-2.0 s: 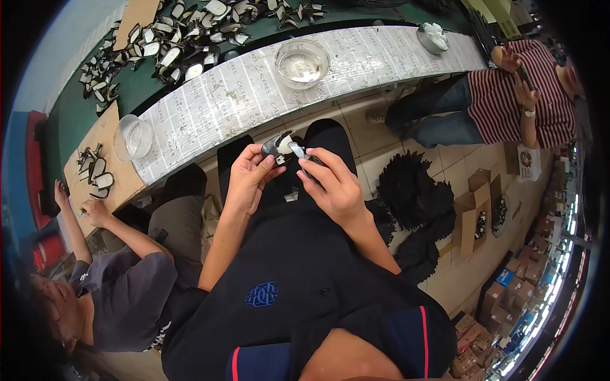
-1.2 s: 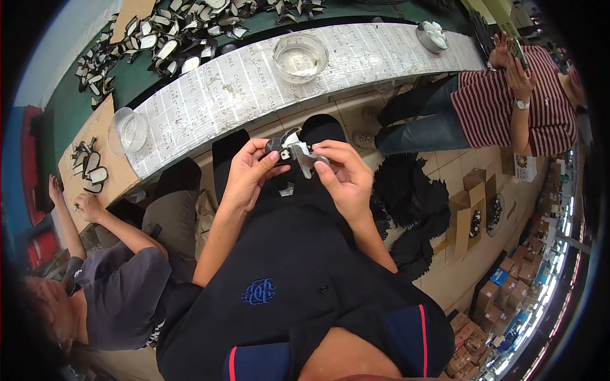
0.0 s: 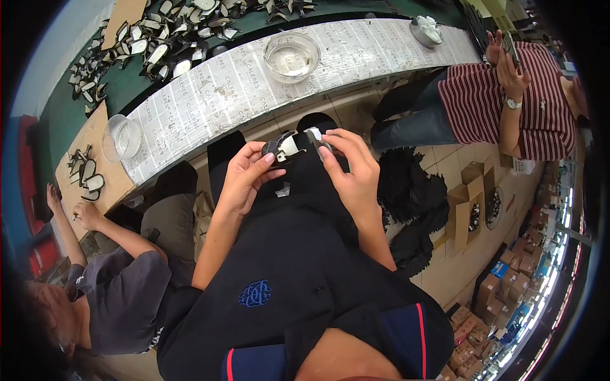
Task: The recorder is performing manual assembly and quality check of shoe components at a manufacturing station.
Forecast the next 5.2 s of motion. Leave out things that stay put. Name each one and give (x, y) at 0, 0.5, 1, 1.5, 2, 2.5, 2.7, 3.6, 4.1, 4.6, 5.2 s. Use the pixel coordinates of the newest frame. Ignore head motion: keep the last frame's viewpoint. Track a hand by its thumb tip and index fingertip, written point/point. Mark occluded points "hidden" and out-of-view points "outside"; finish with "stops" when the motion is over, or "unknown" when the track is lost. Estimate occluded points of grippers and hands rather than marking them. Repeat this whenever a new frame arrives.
black and white shoe heel: (281, 149) (285, 149) (287, 152) (283, 147) (284, 146) (283, 146) (284, 144) (287, 145) (266, 150) (258, 154) (279, 146)
metal clip with white cotton pad: (315, 141) (314, 148) (310, 144) (305, 152) (306, 152) (305, 150) (308, 147) (326, 140) (315, 166) (285, 185) (287, 161)
left hand: (270, 155)/(271, 148) (270, 156)/(274, 148) (274, 158)/(274, 151) (269, 152)/(273, 149) (270, 150)/(273, 149) (269, 147)/(274, 147) (269, 146)/(274, 145) (271, 147)/(278, 145) (261, 160)/(269, 138) (255, 161)/(262, 140) (271, 153)/(274, 140)
right hand: (324, 151)/(327, 138) (323, 156)/(327, 140) (312, 157)/(317, 143) (312, 162)/(317, 146) (310, 163)/(315, 147) (310, 163)/(315, 148) (311, 161)/(316, 146) (328, 153)/(335, 139) (322, 188)/(332, 175) (291, 208)/(295, 197) (292, 181)/(292, 169)

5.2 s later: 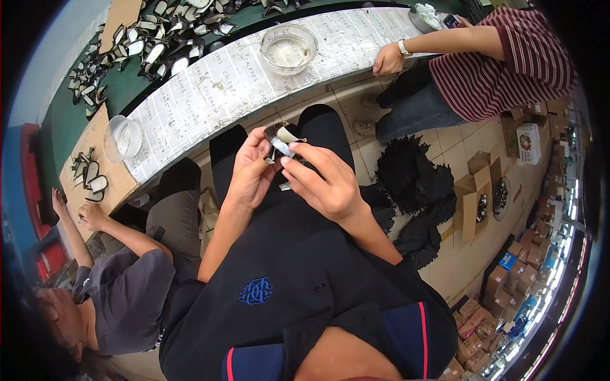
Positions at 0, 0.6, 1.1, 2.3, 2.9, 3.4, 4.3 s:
black and white shoe heel: (278, 138) (264, 149) (258, 143) (276, 139) (207, 102) hidden hidden
metal clip with white cotton pad: (285, 151) (329, 156) (327, 142) (329, 163) (317, 148) stops
left hand: (270, 145)/(273, 132) (267, 158)/(266, 133) (262, 154)/(260, 129) (274, 142)/(275, 126) (196, 115)/(178, 95) unknown
right hand: (291, 172)/(290, 160) (346, 169)/(352, 154) (348, 139)/(342, 133) (345, 171)/(347, 159) (331, 144)/(325, 141) stops

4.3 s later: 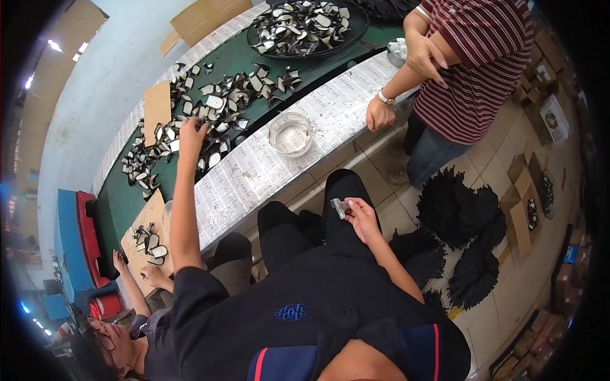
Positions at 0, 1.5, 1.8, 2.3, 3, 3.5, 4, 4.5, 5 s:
black and white shoe heel: (199, 124) (284, 197) (291, 203) (296, 205) stops
metal clip with white cotton pad: (340, 207) (322, 192) (304, 205) (299, 211) (311, 205) (304, 208) (322, 199) (307, 211) (315, 200)
left hand: (210, 127)/(203, 122) (276, 206)/(271, 191) (285, 210)/(287, 199) (290, 212)/(291, 201) (291, 214)/(292, 203) (295, 216)/(295, 204) (289, 214)/(294, 205) stops
right hand: (354, 202)/(348, 200) (328, 202)/(330, 189) (311, 222)/(308, 211) (306, 227)/(304, 215) (322, 214)/(320, 201) (313, 218)/(309, 207) (330, 203)/(330, 191) (315, 221)/(314, 206) (320, 212)/(321, 199)

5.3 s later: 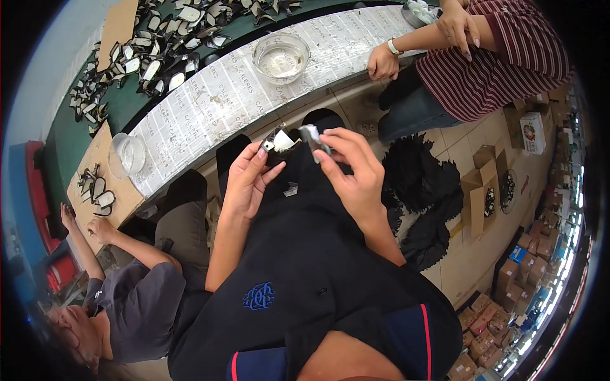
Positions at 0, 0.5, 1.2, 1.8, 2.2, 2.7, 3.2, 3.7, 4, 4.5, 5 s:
black and white shoe heel: (278, 142) (278, 142) (277, 145) (282, 147) (282, 147) (237, 173) (228, 182) (263, 149) (272, 149) (268, 151) (246, 167)
metal clip with white cotton pad: (314, 141) (321, 135) (292, 150) (297, 155) (296, 156) (334, 139) (305, 151) (329, 163) (286, 171) (273, 181) (338, 157)
left hand: (262, 150)/(270, 143) (261, 150)/(270, 142) (265, 151)/(272, 144) (269, 154)/(277, 143) (270, 154)/(276, 143) (236, 180)/(251, 145) (222, 194)/(240, 154) (256, 166)/(256, 128) (260, 161)/(262, 131) (255, 163)/(258, 132) (246, 180)/(246, 142)
right hand: (320, 154)/(325, 138) (325, 150)/(331, 134) (298, 167)/(302, 149) (303, 169)/(307, 152) (305, 170)/(306, 153) (348, 135)/(344, 129) (315, 144)/(311, 142) (338, 182)/(349, 169) (305, 195)/(298, 180) (292, 204)/(285, 193) (351, 163)/(352, 151)

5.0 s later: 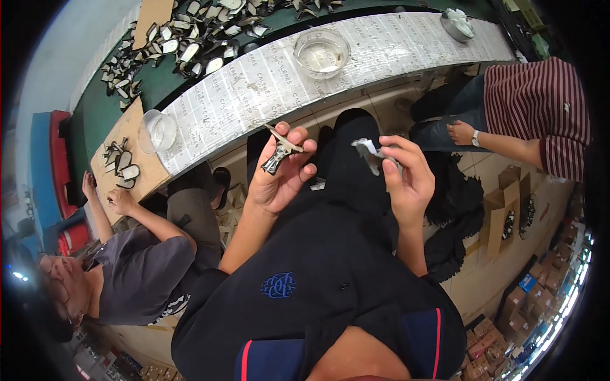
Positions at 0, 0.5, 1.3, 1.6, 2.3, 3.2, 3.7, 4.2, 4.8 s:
black and white shoe heel: (279, 151) (270, 142) hidden hidden hidden hidden hidden hidden hidden
black and white shoe heel: hidden hidden hidden hidden (198, 6) (270, 91) (258, 89) (294, 108) (316, 131)
metal clip with white cotton pad: (370, 153) (337, 150) (335, 145) (334, 145) (336, 144) (341, 138) (341, 140) (349, 116) (329, 137)
left hand: (278, 164)/(282, 128) (249, 161)/(243, 123) outside (230, 12)/(222, 11) (218, 5)/(204, 3) (266, 90)/(265, 76) (251, 93)/(243, 87) (286, 117)/(282, 100) (309, 136)/(311, 122)
right hand: (382, 161)/(384, 149) (346, 144)/(342, 142) (345, 140)/(339, 137) (346, 141)/(340, 138) (347, 140)/(341, 137) (354, 138)/(349, 134) (353, 139)/(348, 135) (358, 131)/(361, 118) (332, 160)/(334, 144)

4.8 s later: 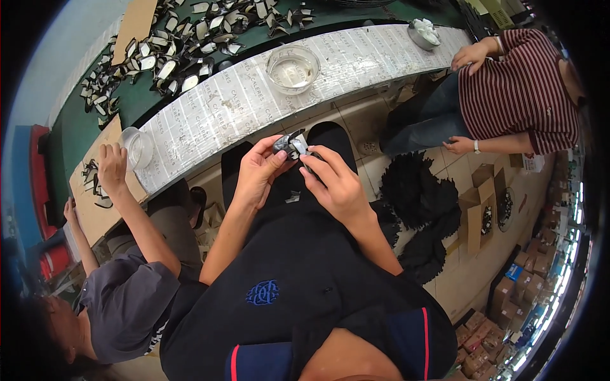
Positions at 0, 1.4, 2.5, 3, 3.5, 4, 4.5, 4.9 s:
metal clip with white cotton pad: (303, 150) (310, 149) (332, 144) (319, 146) (325, 144) (313, 153) (320, 145) (330, 143)
left hand: (283, 151)/(284, 138) (285, 152)/(284, 138) (276, 152)/(284, 141) (281, 155)/(286, 142) (282, 153)/(286, 143) (277, 148)/(283, 142) (276, 148)/(281, 141) (269, 149)/(279, 142)
right hand: (306, 173)/(308, 157) (321, 166)/(321, 150) (340, 152)/(343, 137) (325, 161)/(327, 144) (333, 154)/(336, 138) (321, 160)/(323, 144) (323, 159)/(327, 142) (336, 152)/(342, 137)

